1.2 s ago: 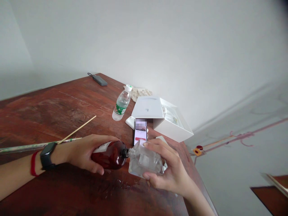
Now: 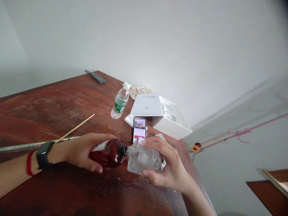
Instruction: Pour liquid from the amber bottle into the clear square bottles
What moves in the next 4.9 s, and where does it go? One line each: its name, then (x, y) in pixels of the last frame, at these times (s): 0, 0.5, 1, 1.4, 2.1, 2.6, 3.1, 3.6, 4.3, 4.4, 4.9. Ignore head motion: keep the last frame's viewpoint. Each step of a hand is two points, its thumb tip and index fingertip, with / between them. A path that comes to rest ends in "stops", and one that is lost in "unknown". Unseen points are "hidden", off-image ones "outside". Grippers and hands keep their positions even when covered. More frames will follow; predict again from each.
clear square bottle: (144, 159) (144, 159) (145, 159) (145, 159) (143, 160) (144, 164) (145, 165) (143, 161) stops
left hand: (101, 178)/(119, 141) (101, 178)/(119, 141) (102, 176)/(118, 140) (104, 175)/(117, 141) (106, 180)/(119, 144) (105, 179)/(121, 146) (106, 177)/(120, 142) (107, 175)/(119, 140) stops
right hand: (141, 173)/(141, 145) (141, 173)/(141, 146) (141, 171)/(140, 145) (141, 172)/(141, 144) (142, 175)/(142, 145) (143, 180)/(144, 151) (142, 177)/(141, 150) (140, 173)/(140, 147) (140, 173)/(139, 145) stops

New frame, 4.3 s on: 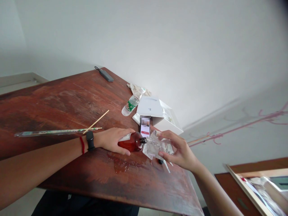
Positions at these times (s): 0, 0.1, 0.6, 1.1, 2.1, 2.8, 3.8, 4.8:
clear square bottle: (160, 146) (159, 146) (159, 145) (159, 145) (159, 143) (159, 143) (159, 141) (158, 140)

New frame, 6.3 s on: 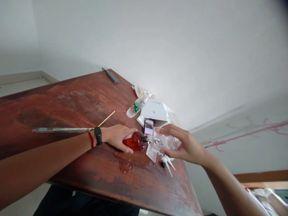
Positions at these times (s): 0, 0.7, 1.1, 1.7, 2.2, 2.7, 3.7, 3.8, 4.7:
clear square bottle: (164, 141) (163, 140) (164, 140) (163, 139) (163, 139) (163, 139) (162, 138) (162, 138) (161, 136)
right hand: (160, 150)/(155, 133) (160, 150)/(154, 132) (160, 151)/(154, 132) (160, 150)/(154, 135) (161, 151)/(154, 134) (161, 151)/(153, 134) (161, 149)/(151, 134) (160, 149)/(151, 134) (160, 147)/(149, 133)

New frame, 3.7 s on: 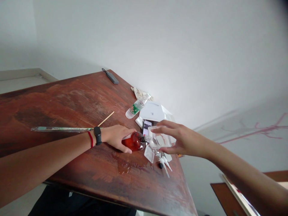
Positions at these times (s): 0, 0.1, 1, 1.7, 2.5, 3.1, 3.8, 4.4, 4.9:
amber bottle: (134, 142) (134, 142) (134, 141) (134, 141) (130, 137) (128, 135) (126, 132) (128, 135) (128, 135)
clear square bottle: (161, 139) (161, 139) (160, 137) (161, 136) (152, 141) (145, 143) (138, 142) stops
left hand: (130, 154)/(135, 137) (130, 154)/(135, 136) (130, 154)/(134, 138) (130, 154)/(134, 137) (129, 150)/(134, 134) (128, 146)/(132, 133) (126, 143)/(130, 128) (130, 130)/(131, 129) (131, 125)/(130, 127)
right hand: (159, 149)/(150, 134) (159, 150)/(150, 135) (158, 147)/(148, 134) (159, 148)/(149, 132) (152, 146)/(156, 129) (141, 152)/(149, 139) (134, 151)/(144, 134) (132, 150)/(142, 134) (144, 147)/(149, 136)

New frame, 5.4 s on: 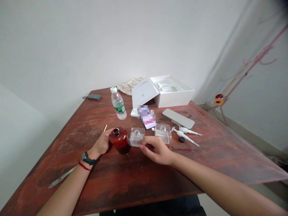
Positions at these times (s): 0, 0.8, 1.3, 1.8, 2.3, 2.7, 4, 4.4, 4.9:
left hand: (108, 135)/(123, 132) (109, 135)/(124, 132) (111, 132)/(125, 131) (113, 134)/(123, 135) (118, 134)/(120, 129) (119, 136)/(122, 131) (108, 133)/(122, 133) (109, 133)/(122, 133) (112, 133)/(122, 134)
right hand: (139, 148)/(145, 153) (136, 158)/(140, 160) (137, 159)/(138, 161) (137, 160)/(138, 162) (137, 161)/(138, 163) (137, 162)/(137, 163) (135, 161)/(137, 162) stops

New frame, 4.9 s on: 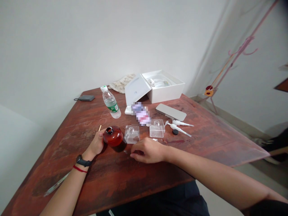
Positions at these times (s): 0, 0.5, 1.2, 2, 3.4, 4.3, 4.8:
amber bottle: (115, 139) (115, 139) (115, 139) (115, 139) (115, 138) (117, 150) (131, 158)
right hand: (131, 157)/(133, 158) (131, 158)/(133, 157) (132, 157)/(137, 158) (132, 158)/(135, 158) (133, 157)/(136, 156) (131, 164)/(127, 143) (125, 166)/(121, 153)

